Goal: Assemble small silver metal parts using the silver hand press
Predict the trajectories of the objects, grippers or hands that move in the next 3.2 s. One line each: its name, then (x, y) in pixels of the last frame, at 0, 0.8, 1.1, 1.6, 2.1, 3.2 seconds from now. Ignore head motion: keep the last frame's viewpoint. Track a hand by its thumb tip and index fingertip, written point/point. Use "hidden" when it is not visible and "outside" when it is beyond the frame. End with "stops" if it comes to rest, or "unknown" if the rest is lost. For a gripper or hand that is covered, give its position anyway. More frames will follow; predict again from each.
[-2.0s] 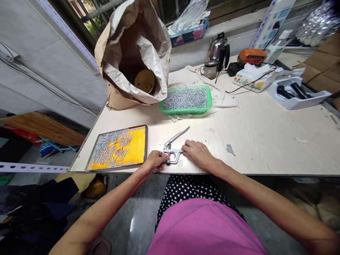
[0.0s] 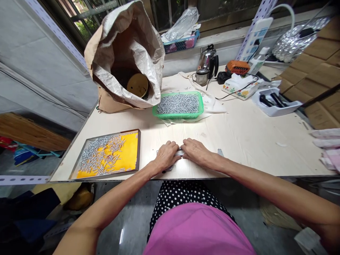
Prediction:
silver hand press pliers: (180, 153) (166, 159) (164, 159) (164, 158) (167, 162) (166, 159)
left hand: (181, 156)/(178, 152) (191, 172)/(188, 157) (192, 172)/(188, 158) (138, 168)/(142, 165) (119, 155)/(122, 157) (154, 166)/(156, 167)
right hand: (184, 155)/(184, 151) (181, 141)/(180, 140) (169, 149)/(167, 149) (154, 167)/(156, 168) (168, 113)/(168, 108) (175, 161)/(176, 160)

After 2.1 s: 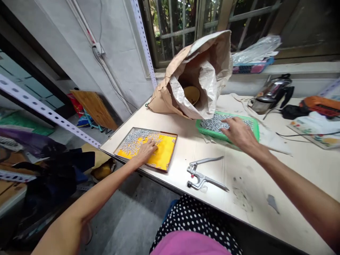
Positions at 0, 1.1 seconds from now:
left hand: (155, 149)/(156, 151) (185, 173)/(186, 176)
right hand: (220, 129)/(219, 124) (209, 179)/(210, 179)

